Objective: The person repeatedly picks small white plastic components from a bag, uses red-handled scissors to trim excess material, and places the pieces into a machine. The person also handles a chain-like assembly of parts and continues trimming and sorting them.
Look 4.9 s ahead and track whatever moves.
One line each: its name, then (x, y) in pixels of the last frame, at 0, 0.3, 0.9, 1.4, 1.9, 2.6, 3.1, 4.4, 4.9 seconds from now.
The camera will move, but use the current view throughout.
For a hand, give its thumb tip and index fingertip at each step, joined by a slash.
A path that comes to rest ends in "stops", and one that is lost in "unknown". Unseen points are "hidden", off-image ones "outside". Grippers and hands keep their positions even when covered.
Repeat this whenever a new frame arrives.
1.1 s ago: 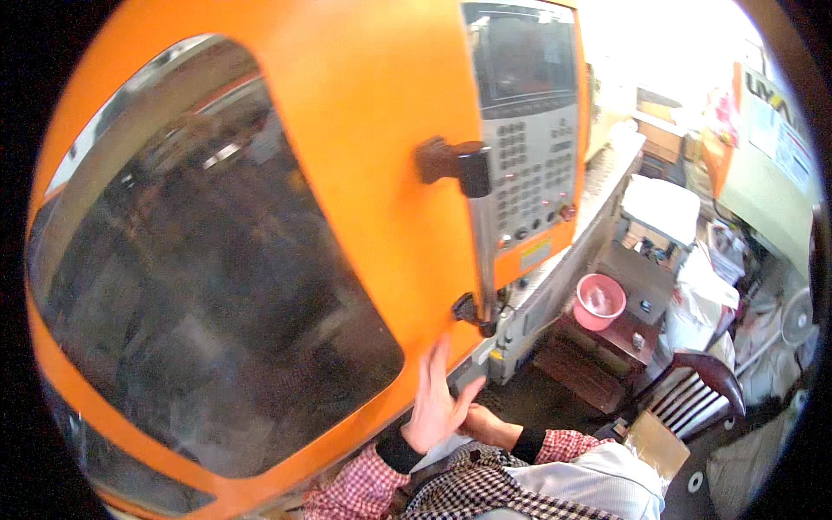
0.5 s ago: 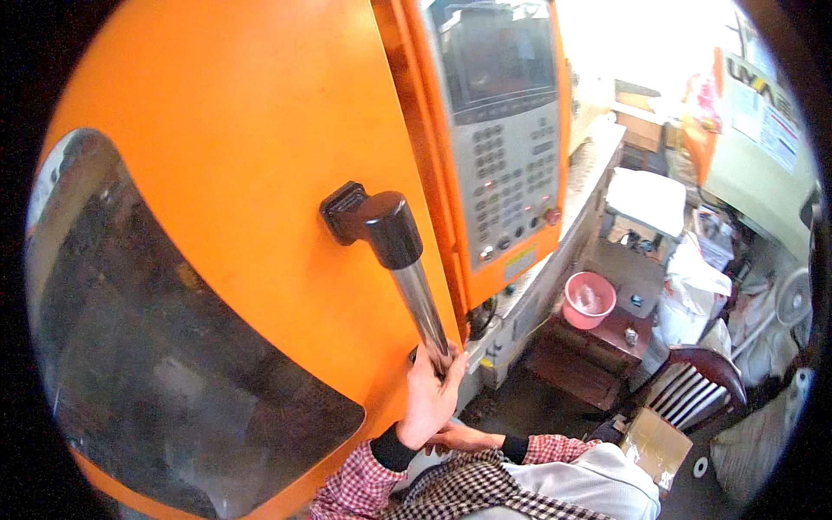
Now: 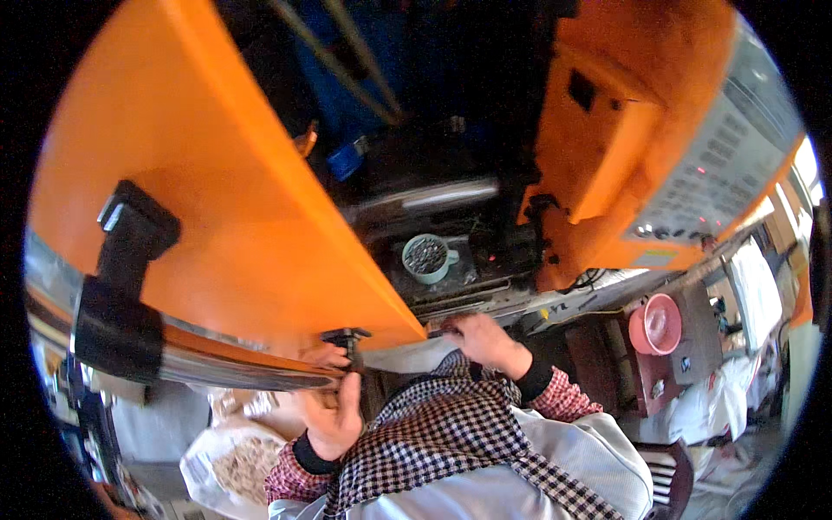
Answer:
orange sliding machine door with handle: (208, 227) (167, 311) (164, 336) (102, 310) stops
handful of small metal inserts: hidden hidden (433, 257) (418, 280) (417, 272) (401, 353) (397, 367) (398, 360) (394, 374)
left hand: (349, 376)/(338, 358) (261, 372)/(236, 363) (231, 383)/(202, 392) (393, 265)/(413, 260) (401, 271)/(416, 262) (389, 348)/(404, 356) (386, 352)/(399, 363) stops
right hand: (450, 336)/(452, 328) (451, 259)/(445, 252) (438, 265)/(431, 259) (424, 269)/(415, 262) (431, 253)/(420, 247) (399, 357)/(397, 346) (397, 361)/(392, 353) (403, 357)/(399, 350) (357, 222)/(357, 220)

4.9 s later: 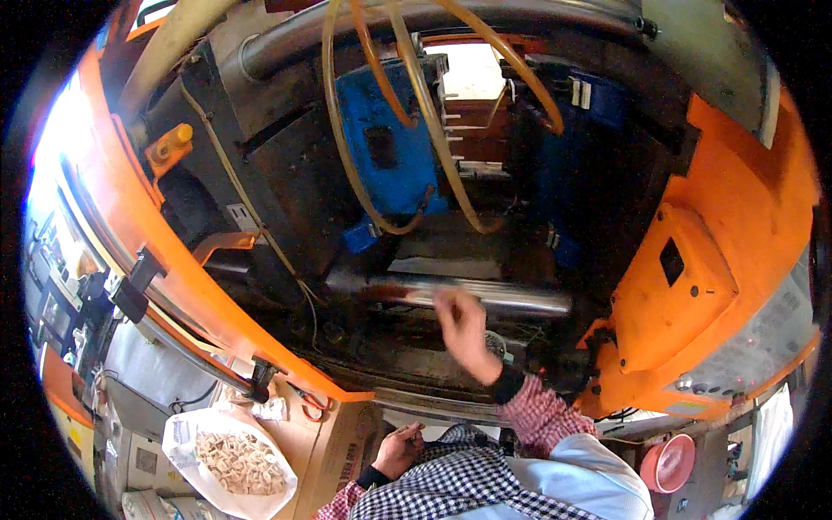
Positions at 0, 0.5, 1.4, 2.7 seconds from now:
handful of small metal inserts: (413, 439) hidden hidden (386, 391)
left hand: (415, 423)/(424, 428) (388, 434)/(393, 438) (381, 430)/(387, 436) (381, 384)/(386, 390)
right hand: (439, 302)/(439, 298) (450, 137)/(447, 138) (471, 132)/(478, 133) (396, 389)/(394, 382)

